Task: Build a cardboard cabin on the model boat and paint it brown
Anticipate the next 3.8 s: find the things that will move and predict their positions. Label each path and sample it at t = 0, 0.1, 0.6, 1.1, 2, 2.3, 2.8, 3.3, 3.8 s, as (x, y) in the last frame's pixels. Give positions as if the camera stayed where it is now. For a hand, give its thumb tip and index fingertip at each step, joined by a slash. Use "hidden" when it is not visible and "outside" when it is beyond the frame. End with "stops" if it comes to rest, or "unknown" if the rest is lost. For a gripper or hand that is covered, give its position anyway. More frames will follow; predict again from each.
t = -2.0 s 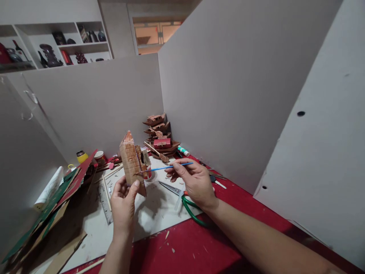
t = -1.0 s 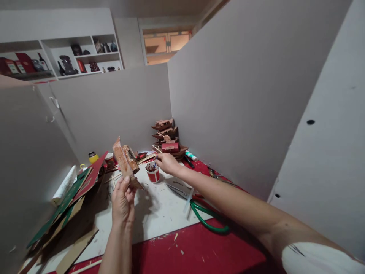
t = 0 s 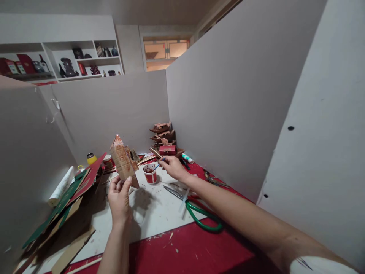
cardboard model boat: (124, 161) (125, 162) (132, 164) (156, 167) (156, 166) (155, 166) (149, 164) (150, 165) (153, 167)
thin blue paintbrush: (158, 165) (160, 161) (172, 155) (185, 147) (187, 147) (185, 150) (179, 164) (176, 160) (178, 160)
left hand: (129, 177)/(122, 175) (129, 177)/(122, 175) (136, 179)/(130, 177) (157, 185)/(148, 178) (157, 184)/(149, 177) (157, 185)/(149, 177) (150, 183)/(143, 176) (150, 183)/(144, 177) (153, 184)/(146, 179)
right hand: (159, 161)/(159, 164) (161, 160)/(161, 162) (181, 154)/(182, 155) (199, 145)/(198, 147) (200, 145)/(197, 147) (196, 147)/(194, 149) (186, 158)/(186, 161) (186, 156)/(184, 159) (185, 161)/(182, 161)

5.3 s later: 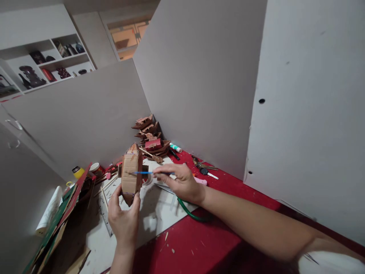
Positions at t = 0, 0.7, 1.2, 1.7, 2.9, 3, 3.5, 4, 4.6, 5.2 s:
cardboard model boat: (131, 174) (133, 176) (132, 175) (118, 173) (107, 175) (107, 174) (126, 175) (130, 176) (130, 178) (131, 178)
thin blue paintbrush: (151, 174) (149, 175) (157, 160) (157, 158) (143, 160) (145, 159) (153, 165) (151, 177) (154, 167) (148, 183)
left hand: (136, 193)/(123, 183) (137, 194)/(125, 185) (136, 194)/(124, 185) (122, 190)/(112, 188) (112, 191)/(102, 190) (113, 191)/(103, 191) (130, 192)/(118, 187) (134, 194)/(121, 186) stops
right hand: (157, 175)/(152, 172) (158, 176)/(152, 174) (162, 167)/(158, 165) (163, 155)/(160, 157) (142, 157)/(144, 161) (146, 152)/(149, 157) (161, 157)/(163, 160) (157, 171)/(158, 171) (161, 171)/(157, 167) (157, 186)/(150, 184)

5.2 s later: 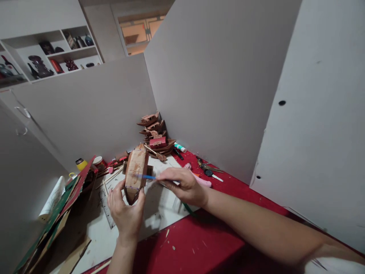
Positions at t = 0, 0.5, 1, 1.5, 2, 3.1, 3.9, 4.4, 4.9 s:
cardboard model boat: (136, 173) (114, 169) (105, 171) (107, 171) (111, 169) (134, 169) (138, 169) (134, 169) (136, 171)
thin blue paintbrush: (154, 178) (156, 155) (141, 162) (143, 160) (158, 152) (160, 167) (169, 157) (165, 157) (164, 156)
left hand: (139, 189)/(127, 181) (117, 184)/(103, 183) (110, 186)/(96, 185) (111, 186)/(97, 185) (111, 186)/(103, 185) (129, 186)/(123, 182) (139, 189)/(126, 181) (136, 188)/(121, 180) (139, 190)/(126, 179)
right hand: (163, 182)/(157, 180) (160, 153)/(157, 153) (137, 164)/(138, 161) (144, 158)/(143, 160) (160, 147)/(162, 150) (167, 163)/(167, 164) (175, 158)/(172, 157) (172, 162)/(169, 159) (170, 165)/(165, 162)

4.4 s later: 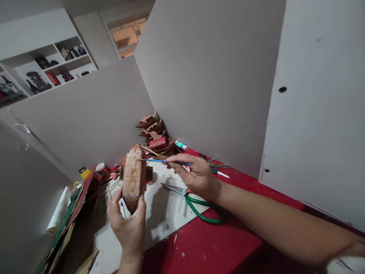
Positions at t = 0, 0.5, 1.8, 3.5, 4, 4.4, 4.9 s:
cardboard model boat: (134, 176) (137, 178) (140, 176) hidden hidden (118, 177) (129, 178)
thin blue paintbrush: (163, 161) (161, 160) (166, 157) (144, 163) (147, 159) (160, 154) (155, 174)
left hand: (138, 195)/(122, 189) (141, 197)/(127, 188) (144, 198)/(130, 188) unknown
right hand: (171, 166)/(167, 163) (169, 170)/(162, 167) (172, 154)/(170, 154) (142, 166)/(143, 162) (144, 156)/(145, 155) (161, 146)/(163, 155) (163, 165)/(164, 170)

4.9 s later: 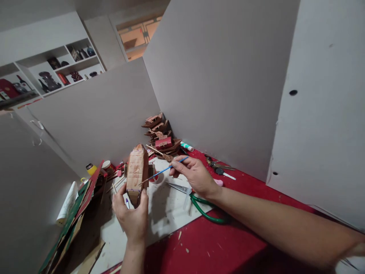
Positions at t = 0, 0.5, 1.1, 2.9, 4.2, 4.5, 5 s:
cardboard model boat: (137, 174) (138, 174) (131, 173) hidden (149, 174) (146, 174) (144, 174)
thin blue paintbrush: (163, 170) (169, 169) (165, 181) (165, 154) (174, 153) (167, 164) (164, 173)
right hand: (171, 162)/(171, 167) (176, 166)/(174, 167) (173, 180)/(170, 179) (165, 147)/(166, 155) (181, 148)/(179, 151) (174, 157)/(174, 161) (172, 167)/(170, 170)

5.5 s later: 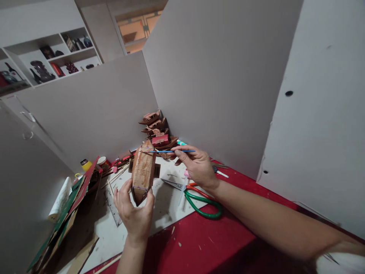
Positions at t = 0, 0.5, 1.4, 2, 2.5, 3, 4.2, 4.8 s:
cardboard model boat: (143, 170) (142, 172) (136, 171) (136, 170) (136, 171) (122, 169) (117, 170) (130, 170)
thin blue paintbrush: (168, 151) (167, 157) (160, 181) (162, 178) (167, 166) (166, 148) (148, 158) (160, 165)
left hand: (146, 190)/(133, 180) (145, 189)/(132, 180) (139, 188)/(126, 181) (139, 188)/(125, 182) (138, 188)/(124, 182) (128, 187)/(111, 182) (122, 187)/(107, 184) (127, 185)/(120, 185)
right hand: (175, 152)/(172, 152) (173, 158)/(170, 156) (169, 184)/(163, 183) (170, 182)/(165, 180) (174, 170)/(171, 169) (168, 148)/(165, 147) (152, 154)/(151, 155) (169, 159)/(170, 160)

